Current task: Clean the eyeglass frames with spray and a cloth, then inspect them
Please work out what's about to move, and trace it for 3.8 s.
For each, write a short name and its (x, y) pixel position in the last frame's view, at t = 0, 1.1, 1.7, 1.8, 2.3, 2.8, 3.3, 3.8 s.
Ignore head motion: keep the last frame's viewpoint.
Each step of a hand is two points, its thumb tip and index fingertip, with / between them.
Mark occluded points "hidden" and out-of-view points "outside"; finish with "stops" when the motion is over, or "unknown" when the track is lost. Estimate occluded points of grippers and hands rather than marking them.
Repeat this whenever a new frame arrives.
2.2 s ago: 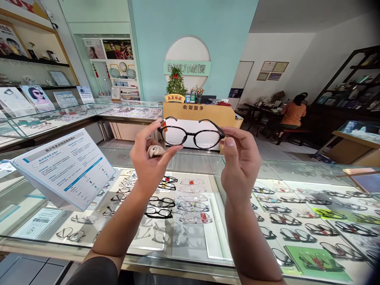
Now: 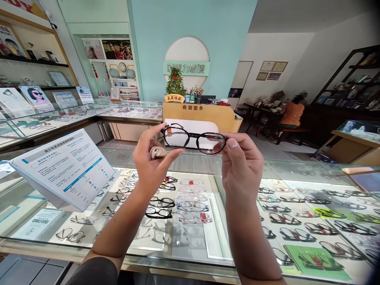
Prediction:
black-framed eyeglasses: (194, 138) (191, 137) (188, 140) (188, 140) (191, 140) (191, 140) (192, 137) (167, 173)
small beige cleaning cloth: (158, 153) (154, 153) (153, 154) (152, 154) (153, 155) (153, 155) (147, 158) (146, 227)
left hand: (185, 149)/(164, 127) (185, 148)/(160, 128) (183, 157)/(155, 132) (183, 157)/(154, 133) (187, 153)/(157, 136) (189, 154)/(157, 136) (175, 145)/(155, 137) (167, 175)/(163, 179)
right hand: (228, 139)/(219, 137) (225, 138)/(218, 139) (222, 139)/(213, 138) (222, 139)/(214, 140) (222, 136)/(215, 144) (219, 135)/(211, 140) (223, 141)/(218, 139) (178, 198)/(171, 194)

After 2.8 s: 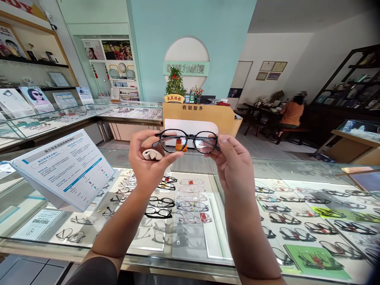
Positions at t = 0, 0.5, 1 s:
black-framed eyeglasses: (189, 140) (190, 136) (166, 173)
small beige cleaning cloth: (153, 155) (146, 158) (145, 226)
left hand: (188, 154)/(156, 136) (174, 145)/(154, 137) (166, 175)/(162, 179)
right hand: (218, 135)/(210, 140) (221, 140)/(216, 139) (177, 198)/(170, 193)

